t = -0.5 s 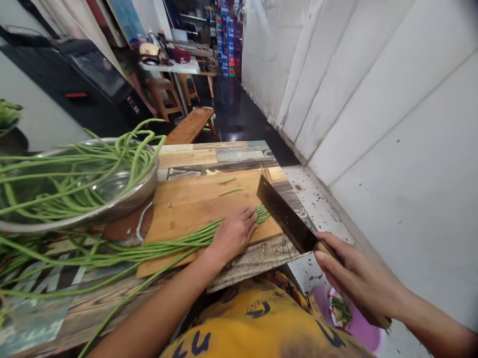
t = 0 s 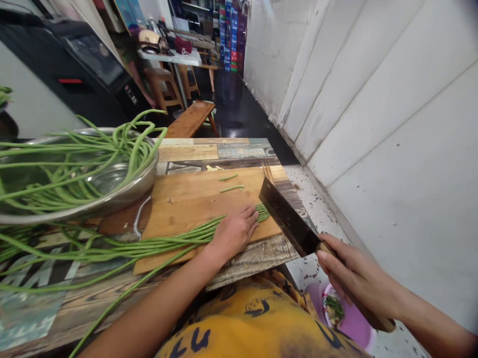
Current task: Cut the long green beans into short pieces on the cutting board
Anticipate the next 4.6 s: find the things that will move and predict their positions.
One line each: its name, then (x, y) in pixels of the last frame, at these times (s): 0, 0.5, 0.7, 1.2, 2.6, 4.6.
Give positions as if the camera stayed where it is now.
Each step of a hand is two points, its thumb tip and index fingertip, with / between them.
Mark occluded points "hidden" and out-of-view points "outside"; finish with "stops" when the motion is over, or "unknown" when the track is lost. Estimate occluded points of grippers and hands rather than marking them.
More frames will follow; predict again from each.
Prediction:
cleaver with wooden handle: (295, 225) (294, 224) (294, 224) (288, 218) (288, 228) (391, 254)
bunch of long green beans: (187, 239) (188, 238) (187, 239) (181, 241) (188, 229) (192, 226)
left hand: (259, 223)/(261, 215) (259, 224)/(260, 215) (259, 224)/(261, 215) (254, 223)/(256, 215) (249, 214)/(253, 206) (260, 211)/(263, 205)
right hand: (318, 253)/(320, 263) (313, 247)/(328, 263) (309, 247)/(323, 258) (300, 239)/(311, 248) (304, 234)/(309, 259) (386, 277)/(384, 287)

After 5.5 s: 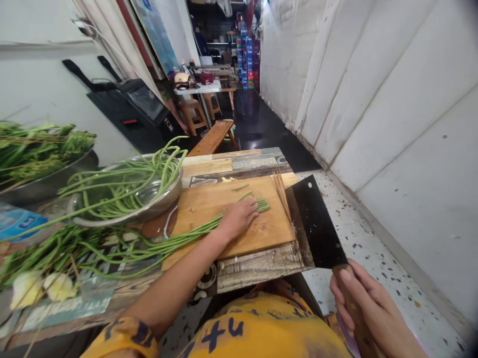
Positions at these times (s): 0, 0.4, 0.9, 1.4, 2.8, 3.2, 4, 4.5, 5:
cleaver with wooden handle: (320, 234) (308, 234) (310, 236) (269, 229) (249, 222) (254, 225) (247, 219) (283, 201) (309, 215)
bunch of long green beans: (196, 234) (195, 234) (193, 234) (180, 243) (181, 243) (182, 242) (181, 244) (184, 250) (211, 233)
left hand: (259, 213)/(261, 209) (258, 211)/(257, 206) (240, 200)/(242, 195) (237, 220)/(237, 212) (237, 221)/(237, 214) (236, 221)/(236, 213) (237, 222)/(237, 214) (250, 239)/(252, 229) (276, 222)/(275, 218)
right hand: (339, 272)/(339, 288) (329, 269)/(328, 287) (332, 276)/(332, 293) (288, 258)/(296, 272) (259, 239)/(267, 249) (266, 244)/(279, 257) (260, 236)/(269, 243) (299, 226)/(309, 244) (329, 243)/(333, 262)

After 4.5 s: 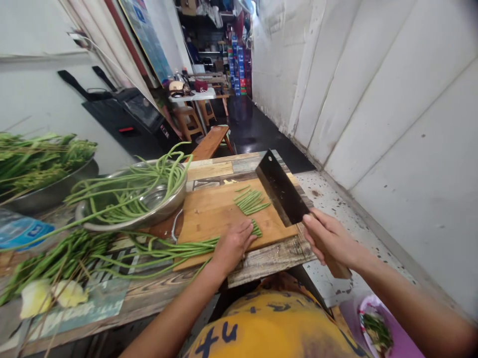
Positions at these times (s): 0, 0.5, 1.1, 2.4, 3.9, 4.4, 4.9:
cleaver with wooden handle: (287, 196) (310, 208) (291, 230) (270, 227) (316, 210) (308, 219) (300, 228)
bunch of long green beans: (194, 249) (218, 232) (208, 235) (202, 243) (224, 230) (217, 230) (216, 229)
left hand: (255, 235)/(256, 226) (279, 219)/(277, 215) (250, 236)/(248, 218) (249, 235)/(251, 228) (273, 226)/(272, 209) (259, 224)/(259, 216) (258, 220)/(259, 215)
right hand: (303, 217)/(312, 233) (329, 231)/(334, 248) (313, 257)/(317, 270) (289, 242)/(298, 245) (343, 239)/(355, 261) unknown

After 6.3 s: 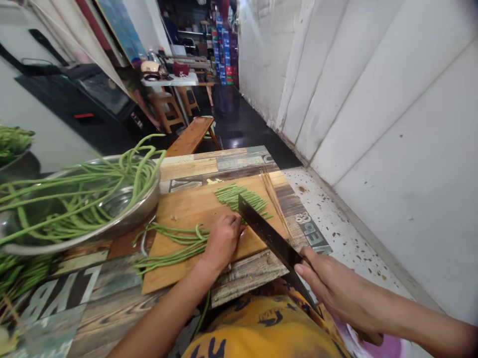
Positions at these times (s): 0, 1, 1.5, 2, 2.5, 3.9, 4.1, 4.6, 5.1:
cleaver with wooden handle: (276, 244) (316, 211) (315, 223) (296, 245) (286, 257) (273, 245) (271, 242) (276, 227) (320, 223)
bunch of long green beans: (194, 244) (224, 231) (224, 228) (215, 230) (210, 234) (202, 241) (198, 244) (195, 243) (234, 237)
left hand: (245, 224)/(242, 225) (277, 231)/(274, 228) (258, 246)/(256, 220) (251, 250)/(247, 228) (245, 238)/(245, 231) (246, 236)/(245, 235) (244, 238)/(244, 235) (240, 241)/(237, 234) (274, 251)/(271, 242)
right hand: (297, 264)/(306, 277) (341, 250)/(359, 266) (345, 264)/(341, 270) (324, 281)/(326, 298) (318, 292)/(309, 277) (295, 271)/(307, 282) (294, 262)/(302, 271) (304, 249)/(314, 261) (357, 255)/(369, 266)

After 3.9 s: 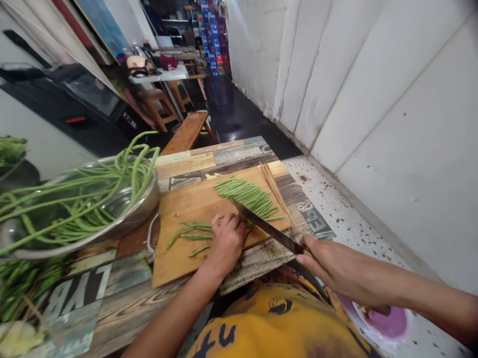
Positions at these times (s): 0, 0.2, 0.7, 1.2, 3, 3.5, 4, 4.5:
cleaver with wooden handle: (275, 234) (273, 231) (277, 216) (321, 209) (323, 219) (316, 219) (310, 224) (312, 219)
bunch of long green beans: (205, 235) (201, 237) (199, 237) (236, 229) (245, 219) (240, 222) (238, 226) (239, 227)
left hand: (249, 227)/(248, 227) (247, 229)/(247, 226) (242, 232)/(240, 226) (277, 240)/(274, 231) (277, 212)/(276, 209) (274, 219)/(274, 212) (274, 225)/(274, 216) (274, 227)/(275, 217)
right hand: (298, 257)/(310, 267) (297, 248)/(305, 256) (306, 235)/(317, 246) (359, 238)/(372, 248) (352, 249)/(360, 259) (344, 244)/(352, 253) (344, 248)/(349, 253) (346, 247)/(349, 250)

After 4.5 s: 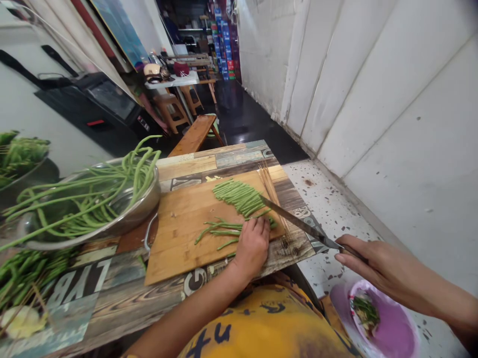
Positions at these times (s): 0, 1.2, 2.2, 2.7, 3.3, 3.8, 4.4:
cleaver with wooden handle: (305, 227) (302, 244) (277, 255) stops
bunch of long green beans: (233, 231) (247, 226) (241, 230) stops
left hand: (268, 233)/(270, 222) (252, 247)/(243, 218) (245, 235)/(243, 230) (245, 235)/(244, 230) stops
right hand: (337, 259)/(341, 263) (340, 283)/(341, 298) (304, 294)/(306, 302) (304, 291)/(307, 297) (305, 301)/(310, 310) (307, 297)/(309, 303) (308, 297)/(311, 304)

